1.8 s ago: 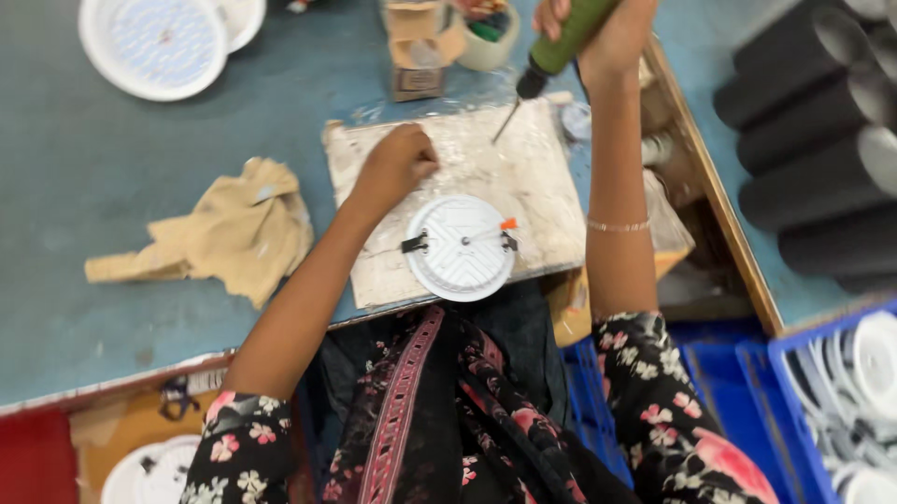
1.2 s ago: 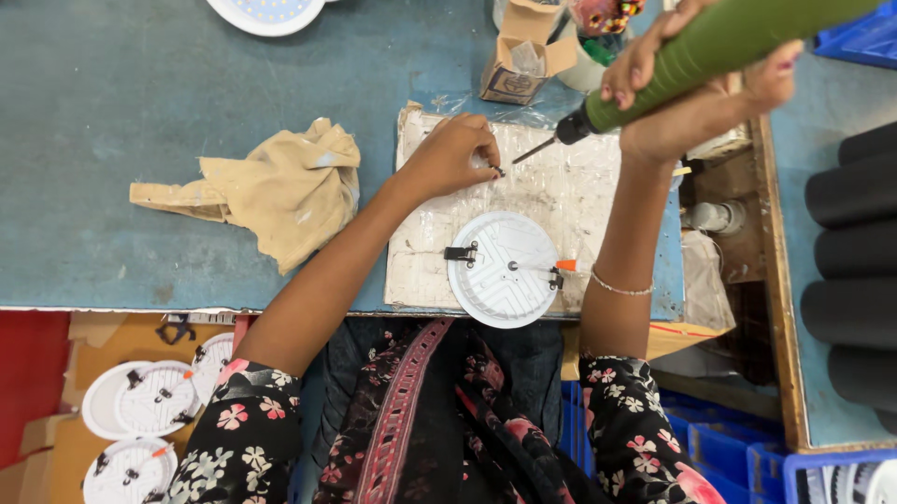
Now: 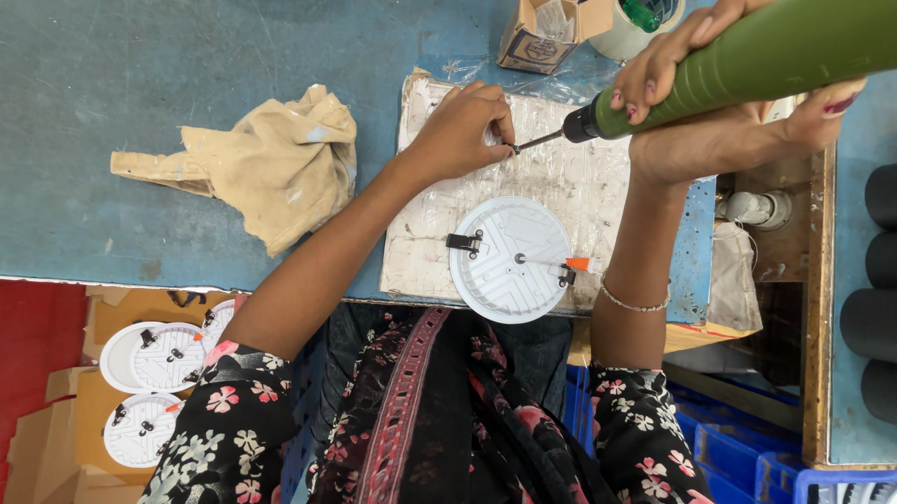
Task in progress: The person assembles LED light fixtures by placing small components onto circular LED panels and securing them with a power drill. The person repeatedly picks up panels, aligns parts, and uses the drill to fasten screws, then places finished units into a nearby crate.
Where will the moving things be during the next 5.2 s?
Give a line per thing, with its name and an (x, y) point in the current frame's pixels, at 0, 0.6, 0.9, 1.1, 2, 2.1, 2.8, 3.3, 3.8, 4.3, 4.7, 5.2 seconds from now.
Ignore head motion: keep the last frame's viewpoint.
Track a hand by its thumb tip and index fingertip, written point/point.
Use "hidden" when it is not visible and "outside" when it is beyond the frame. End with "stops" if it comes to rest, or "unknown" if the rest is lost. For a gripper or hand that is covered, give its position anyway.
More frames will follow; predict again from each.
green electric screwdriver: (743, 59) (736, 47) (817, 47) outside outside outside (896, 26) outside outside (806, 66) (791, 64) (775, 60)
small black cable clamp: (513, 148) (509, 146) (520, 139) (545, 135) (495, 115) (498, 114) (513, 137) (510, 141) stops
left hand: (508, 156)/(499, 147) (505, 151)/(498, 144) (514, 146)/(505, 133) (534, 143)/(535, 126) (490, 118)/(482, 105) (491, 120)/(482, 107) (504, 149)/(522, 130) (530, 146)/(526, 124) (499, 156)/(504, 140) stops
right hand: (834, 144)/(694, 43) (814, 125)/(666, 40) (750, 93)/(688, 57) (794, 67)/(709, 35) (879, 25)/(794, 19) (883, 30)/(800, 26) (838, 49)/outside (732, 56)/(727, 18) (861, 159)/(718, 77) (823, 140)/(680, 58) (788, 155)/(651, 60) (811, 142)/(654, 62)

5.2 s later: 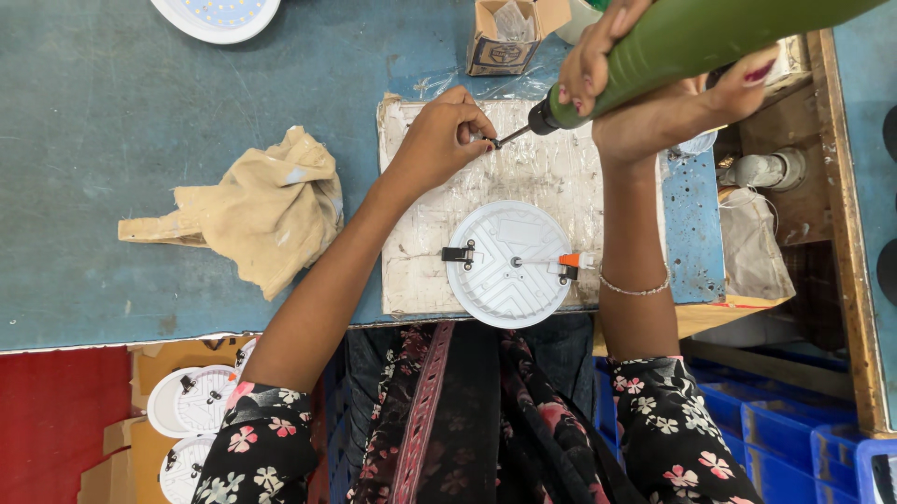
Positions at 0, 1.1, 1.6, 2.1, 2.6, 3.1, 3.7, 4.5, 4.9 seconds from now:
green electric screwdriver: (673, 39) (686, 43) (804, 5) (710, 81) (772, 215) stops
small black cable clamp: (495, 144) (498, 142) (503, 130) (523, 139) (535, 197) (534, 200) (532, 202) (536, 208) (530, 268)
left hand: (490, 152)/(490, 140) (492, 144)/(491, 136) (495, 131)/(495, 123) (510, 135)/(514, 132) (525, 189)/(534, 187) (526, 194)/(531, 191) (525, 195)/(531, 194) (529, 202)/(533, 201) (523, 261)/(530, 258)
right hand: (794, 98)/(617, 41) (776, 86)/(627, 31) (823, 28)/outside (806, 65)/(843, 33) (546, 277)/(550, 250) (531, 258)/(534, 256) (528, 266)/(527, 257) (495, 320)/(522, 277) (502, 317)/(512, 279)

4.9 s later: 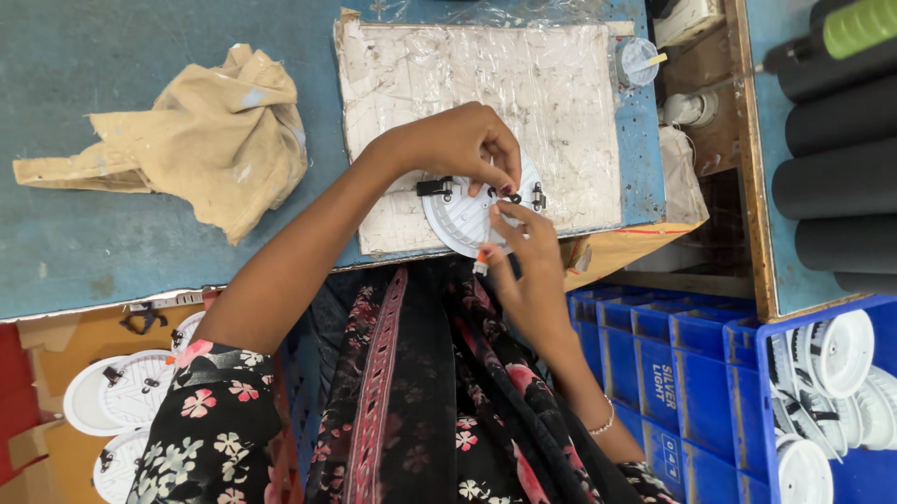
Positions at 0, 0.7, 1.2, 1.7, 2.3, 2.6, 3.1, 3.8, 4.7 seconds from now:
small black cable clamp: (512, 197) (512, 205) (503, 198) (496, 206) (494, 207) (496, 205) (500, 201) (501, 204) (506, 198)
left hand: (506, 190)/(511, 188) (505, 217)/(512, 180) (495, 221)/(524, 171) (488, 196)/(497, 193) (489, 201)/(496, 195) (491, 207)/(492, 192) stops
right hand: (485, 248)/(495, 210) (517, 212)/(517, 198) (513, 210)/(513, 197) (514, 213)/(507, 205) (510, 213)/(503, 209) (514, 215)/(501, 209) (518, 213)/(514, 206) (517, 217)/(512, 207) (516, 220)/(515, 208)

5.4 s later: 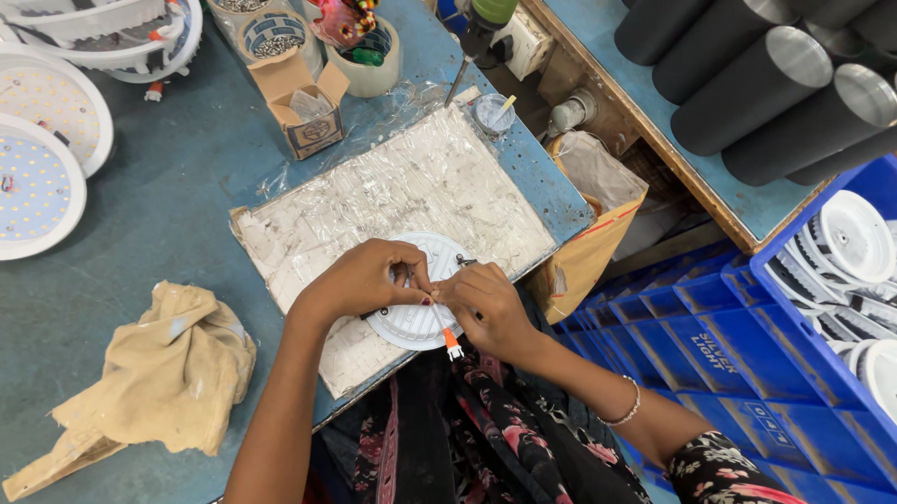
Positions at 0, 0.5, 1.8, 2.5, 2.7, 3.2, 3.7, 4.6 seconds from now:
small black cable clamp: (433, 295) (431, 295) (430, 300) (428, 302) (427, 303) (426, 296) (434, 300) (423, 311)
round white LED panel with orange connector: (419, 291) (418, 290) (414, 297) (413, 298) (412, 299) (416, 297) (415, 309) (412, 311)

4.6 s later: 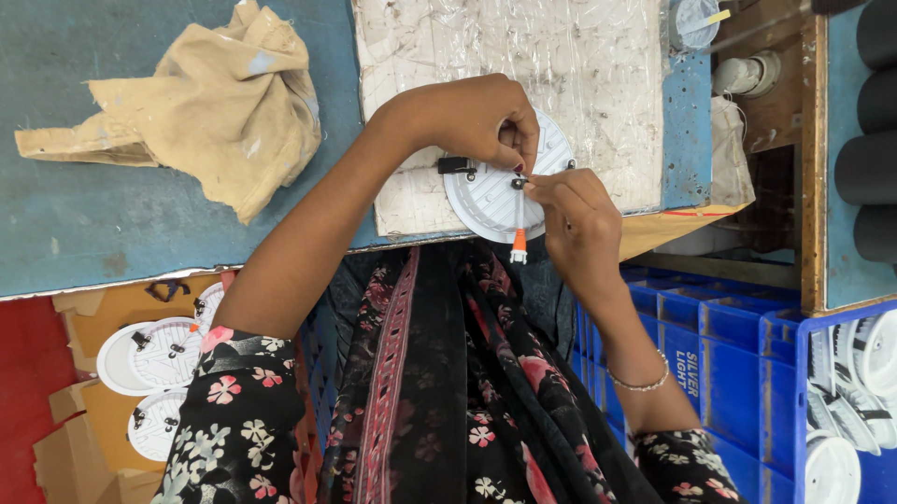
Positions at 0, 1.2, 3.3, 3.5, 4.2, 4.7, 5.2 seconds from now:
green electric screwdriver: (838, 4) (838, 4) (838, 4) (838, 4) outside (840, 93) (818, 113)
small black cable clamp: (519, 182) (546, 172) (537, 173) (536, 172) (536, 175) (529, 175) (530, 172)
round white LED panel with orange connector: (507, 175) (532, 160) (526, 164) (524, 165) (522, 164) (513, 165) (515, 161)
left hand: (509, 166)/(524, 170) (525, 175)/(527, 161) (519, 172)/(524, 164) stops
right hand: (545, 197)/(533, 188) (559, 207)/(549, 185) outside outside outside outside/(788, 86) outside/(817, 62)

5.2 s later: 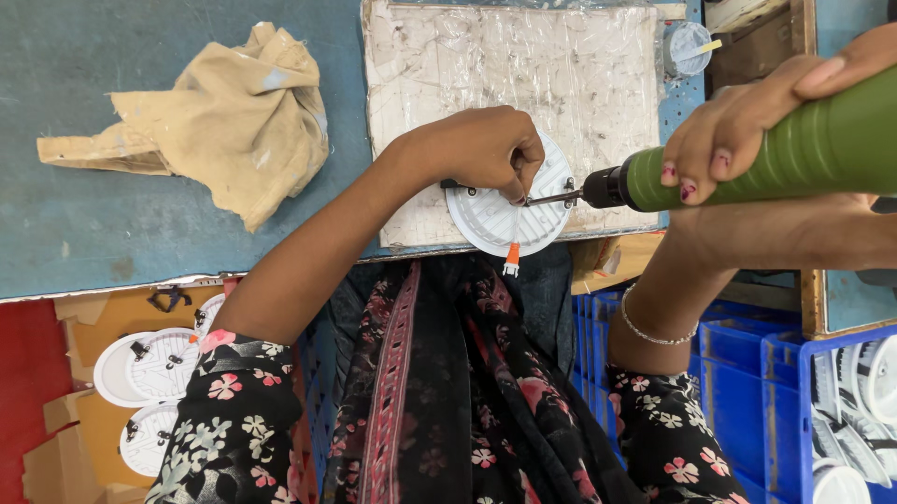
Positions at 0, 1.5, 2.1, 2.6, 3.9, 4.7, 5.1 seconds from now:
green electric screwdriver: (799, 147) outside outside outside outside (892, 77) (888, 115)
round white LED panel with orange connector: (509, 192) (511, 200) (511, 210) (518, 206) (511, 206) (521, 199) (523, 199)
right hand: (890, 156)/(791, 100) outside/(840, 80) outside outside outside outside/(871, 31) outside/(853, 71)

